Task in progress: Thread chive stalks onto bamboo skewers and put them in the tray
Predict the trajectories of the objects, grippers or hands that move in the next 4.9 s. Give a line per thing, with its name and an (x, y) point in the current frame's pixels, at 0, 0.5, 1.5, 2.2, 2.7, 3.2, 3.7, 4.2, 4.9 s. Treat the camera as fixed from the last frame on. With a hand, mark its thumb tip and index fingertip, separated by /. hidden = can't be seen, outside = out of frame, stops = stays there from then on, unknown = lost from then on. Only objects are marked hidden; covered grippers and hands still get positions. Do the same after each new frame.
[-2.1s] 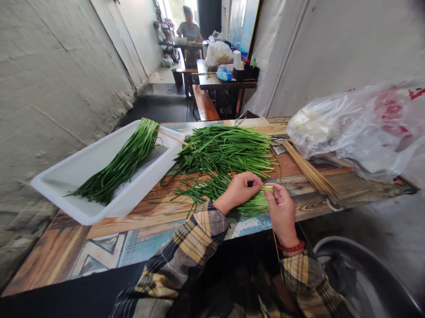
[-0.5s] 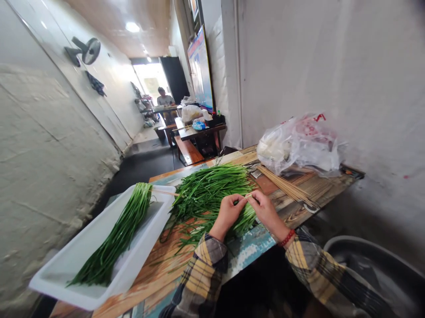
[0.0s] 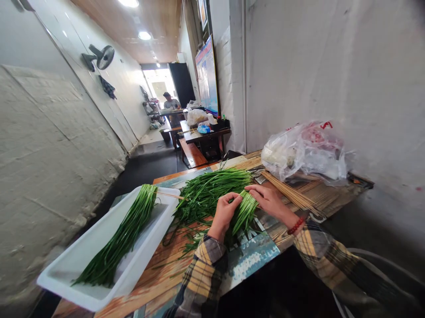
left hand: (243, 198)/(242, 201) (244, 199)/(242, 205) (277, 237)/(275, 235) (253, 210)/(266, 220) (255, 208)/(262, 217) (264, 212)/(264, 218) (255, 205)/(262, 210) (260, 208)/(262, 214) (274, 227)/(274, 226)
right hand: (252, 191)/(246, 191) (262, 212)/(256, 213) (265, 218)/(260, 216) (267, 222)/(262, 220) (266, 222)/(265, 225) (268, 221)/(269, 227) (268, 222)/(269, 228) (269, 222)/(271, 229) (270, 221)/(267, 224)

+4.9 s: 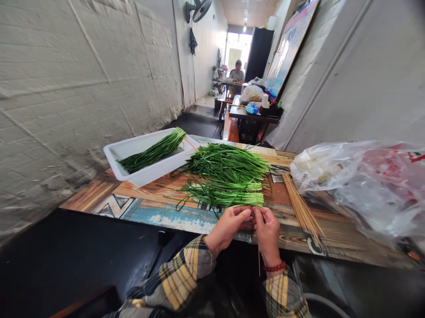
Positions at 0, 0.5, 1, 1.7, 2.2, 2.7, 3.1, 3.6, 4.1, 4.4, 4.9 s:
bamboo skewer threaded with chives: (239, 194) (245, 198) (241, 198) (242, 199) (246, 199) (246, 201) (248, 201) (247, 200) (246, 198) (247, 202) (244, 209)
left hand: (254, 211)/(255, 213) (240, 194)/(238, 197) (217, 188)/(214, 192) (250, 178)/(253, 179) (252, 183)/(252, 189) (253, 185)/(251, 191) (254, 187)/(252, 194) (256, 190)/(249, 196) (253, 187)/(245, 194) (256, 193)/(249, 199) (256, 198)/(246, 201)
right hand: (256, 209)/(252, 211) (257, 209)/(253, 211) (256, 208)/(253, 212) (256, 208)/(253, 211) (255, 208)/(252, 211) (256, 210)/(254, 215) (256, 209)/(253, 214) (254, 208)/(252, 212) (255, 208)/(255, 200) (262, 203)/(262, 197) (260, 194)/(255, 199)

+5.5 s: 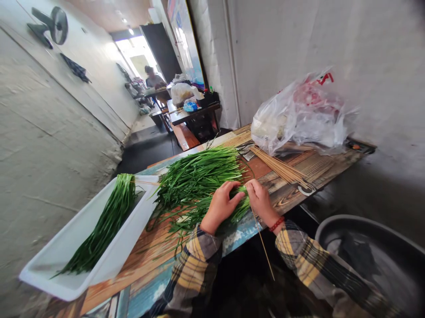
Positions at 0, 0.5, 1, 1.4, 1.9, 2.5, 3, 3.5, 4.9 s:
bamboo skewer threaded with chives: (240, 208) (240, 198) (242, 198) (242, 198) (231, 191) (233, 190) (235, 189) (231, 198) (234, 206)
left hand: (244, 195)/(242, 187) (234, 197)/(237, 186) (235, 203)/(240, 184) (238, 196)/(238, 196) (225, 193)/(227, 192) (229, 193)/(230, 190) (231, 194)/(232, 192) (227, 186)/(233, 189) (233, 196)/(234, 202)
right hand: (249, 184)/(246, 191) (248, 184)/(246, 192) (247, 183)/(246, 191) (246, 185)/(244, 193) (242, 194)/(242, 203) (238, 201)/(241, 211) (240, 199)/(242, 210) (241, 203)/(243, 213) (242, 209)/(244, 217)

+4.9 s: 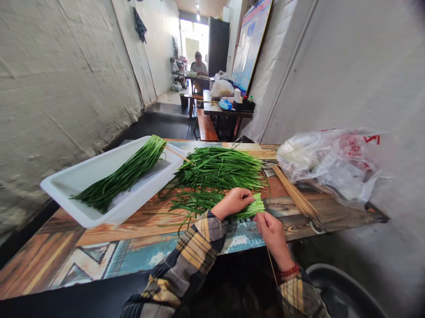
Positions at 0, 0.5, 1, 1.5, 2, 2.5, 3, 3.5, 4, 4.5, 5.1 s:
bamboo skewer threaded with chives: (250, 208) (249, 218) (245, 221) (234, 222) (235, 220) (245, 217) stops
single chive stalk: hidden hidden hidden hidden (230, 196) (253, 198) stops
left hand: (255, 199)/(252, 205) (258, 208)/(256, 211) (248, 211)/(246, 212) (237, 187)/(239, 190) (225, 197)/(227, 201) (253, 200)/(254, 200) (254, 202)/(254, 204) stops
right hand: (258, 215)/(254, 223) (261, 204)/(258, 207) (256, 207)/(253, 213) (252, 214)/(251, 221) (254, 212)/(251, 217) (260, 206)/(253, 206) (259, 208)/(254, 205) (259, 208)/(253, 205) (259, 207)/(253, 204) (258, 207)/(252, 203) (259, 207)/(259, 197)

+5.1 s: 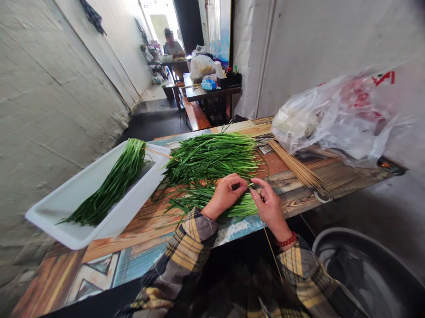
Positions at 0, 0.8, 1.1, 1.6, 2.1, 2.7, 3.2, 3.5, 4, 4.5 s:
left hand: (246, 187)/(248, 190) (248, 189)/(249, 193) (248, 192)/(253, 195) (239, 181)/(241, 184) (240, 176)/(237, 180) (243, 185)/(247, 186) (241, 183)/(246, 183) (242, 184)/(245, 188) (240, 185)/(243, 186) (245, 185)/(247, 187)
right hand: (253, 192)/(253, 181) (253, 191)/(254, 188) (254, 191)/(255, 191) (253, 191)/(254, 193) (252, 191)/(253, 192) (254, 190)/(251, 188) stops

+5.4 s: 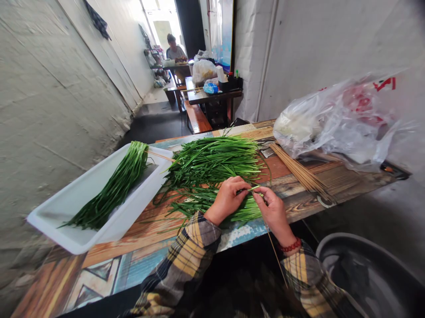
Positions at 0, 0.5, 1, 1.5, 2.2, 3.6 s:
single chive stalk: hidden hidden hidden hidden (244, 187) (252, 188)
left hand: (248, 192)/(253, 192) (247, 190)/(250, 192) (250, 194)/(254, 196) (238, 181)/(243, 181) (239, 185)/(241, 189) (247, 188)/(249, 191)

